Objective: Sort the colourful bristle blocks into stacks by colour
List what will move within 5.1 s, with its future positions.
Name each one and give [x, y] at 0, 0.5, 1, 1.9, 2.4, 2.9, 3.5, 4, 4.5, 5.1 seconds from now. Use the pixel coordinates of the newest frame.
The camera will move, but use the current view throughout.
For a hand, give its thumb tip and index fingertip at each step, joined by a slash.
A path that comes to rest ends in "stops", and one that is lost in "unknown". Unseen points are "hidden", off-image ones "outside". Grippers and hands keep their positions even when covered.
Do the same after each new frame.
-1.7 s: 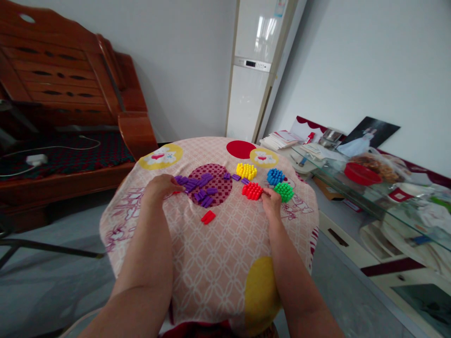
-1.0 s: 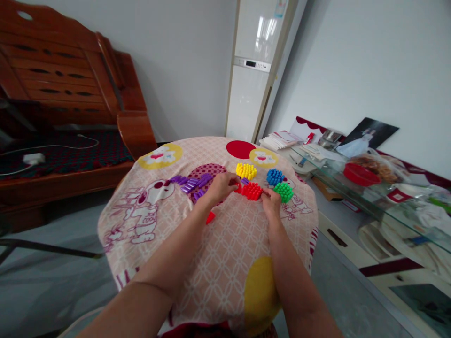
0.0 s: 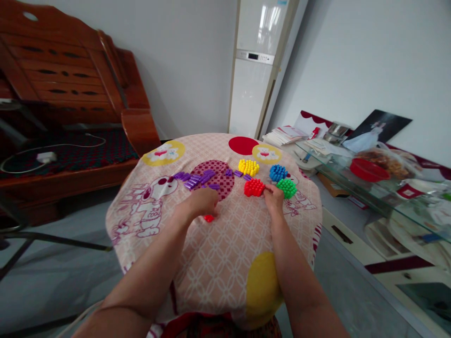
red block: [209, 218] [233, 179] [246, 180] [247, 181] hidden hidden hidden hidden hidden hidden
left hand: [214, 214]/[213, 211] [235, 182]/[238, 181] [248, 175]/[244, 177] [245, 178]/[250, 179] [235, 179]/[234, 172] [228, 178]/[230, 174] [213, 186]/[212, 181] [200, 182]/[201, 179] [211, 195]/[212, 197] [247, 213]/[248, 212]
right hand: [265, 191]/[261, 185] [265, 191]/[261, 185] [264, 190]/[260, 185] [264, 190]/[260, 186] [264, 190]/[260, 186] [267, 191]/[264, 185] [268, 217]/[264, 213] [267, 222]/[263, 216] [266, 222]/[261, 218] [250, 218]/[246, 211]

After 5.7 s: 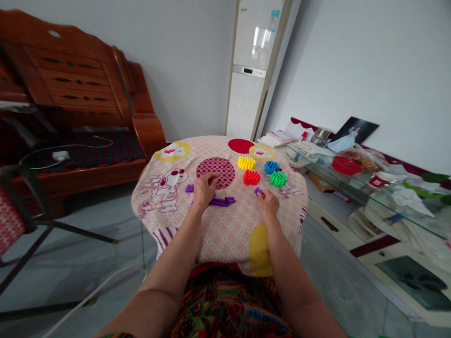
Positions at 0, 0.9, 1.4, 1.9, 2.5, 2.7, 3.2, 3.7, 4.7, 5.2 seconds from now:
purple block: hidden hidden [194, 189] [195, 189] [249, 186] [252, 194] [253, 194] [254, 196] hidden hidden
purple block: [230, 199] [230, 199] [230, 199] [230, 199] [230, 199] [230, 199] [230, 199] [235, 194] [244, 185] [249, 190]
left hand: [215, 179]/[218, 177] [205, 191]/[211, 185] [187, 182]/[191, 174] [193, 190]/[191, 188] [252, 190]/[251, 189] [255, 199]/[252, 193] [256, 201]/[255, 191] [239, 196]/[242, 187] [245, 189]/[246, 186] [248, 197]/[251, 191]
right hand: [259, 194]/[259, 196] [260, 195]/[261, 198] [260, 195]/[261, 198] [261, 195]/[261, 199] [259, 194]/[260, 197] [262, 192]/[261, 200] [263, 192]/[261, 200] [265, 192]/[263, 202] stops

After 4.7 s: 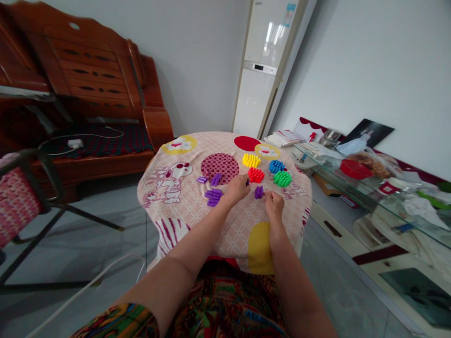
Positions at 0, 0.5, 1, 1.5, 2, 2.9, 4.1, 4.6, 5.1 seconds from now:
purple block: [247, 182] [252, 188] [254, 187] [254, 188] hidden hidden hidden hidden hidden
left hand: [248, 186]/[249, 183] [250, 194]/[254, 189] [250, 193]/[256, 187] [251, 193]/[257, 188] [217, 193]/[221, 191] [196, 189]/[202, 185] [197, 190]/[202, 186] [208, 189]/[213, 186] [217, 186]/[219, 184]

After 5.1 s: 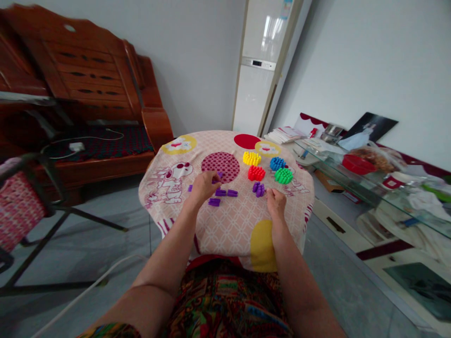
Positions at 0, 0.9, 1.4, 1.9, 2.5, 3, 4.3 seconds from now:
purple block: [218, 176] [218, 176] [218, 176] [230, 173] [256, 205] [256, 195] hidden
left hand: [218, 185]/[220, 183] [254, 197]/[254, 190] [236, 180]/[238, 175] [229, 176]/[231, 172] [253, 205]/[258, 205] [252, 199]/[253, 199] [236, 193]/[239, 190]

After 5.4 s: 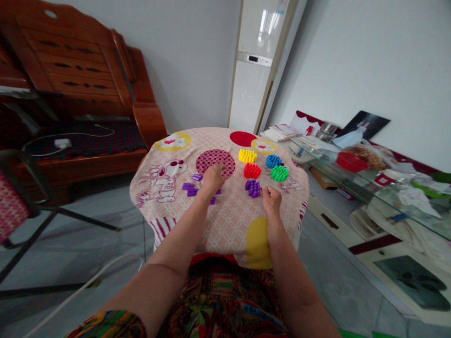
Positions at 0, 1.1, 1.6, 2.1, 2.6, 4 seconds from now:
purple block: [218, 192] [218, 192] [218, 192] [218, 192] [218, 192] [227, 183]
purple block: [197, 177] [197, 177] [197, 177] [219, 181] [241, 185] hidden
left hand: [223, 177]/[226, 171] [244, 193]/[247, 186] [226, 179]/[228, 176] [219, 179]/[215, 178] [241, 192]/[244, 186] [228, 188]/[230, 185]

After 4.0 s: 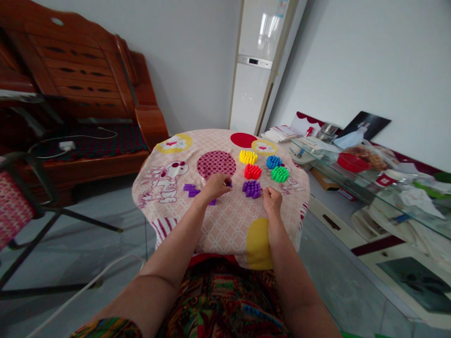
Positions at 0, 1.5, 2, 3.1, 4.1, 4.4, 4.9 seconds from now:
left hand: [229, 189]/[231, 186] [228, 195]/[228, 194] [248, 196]/[248, 195] [226, 199]/[227, 196] [242, 174]/[241, 180] [202, 175]/[204, 174] [188, 192]/[190, 190]

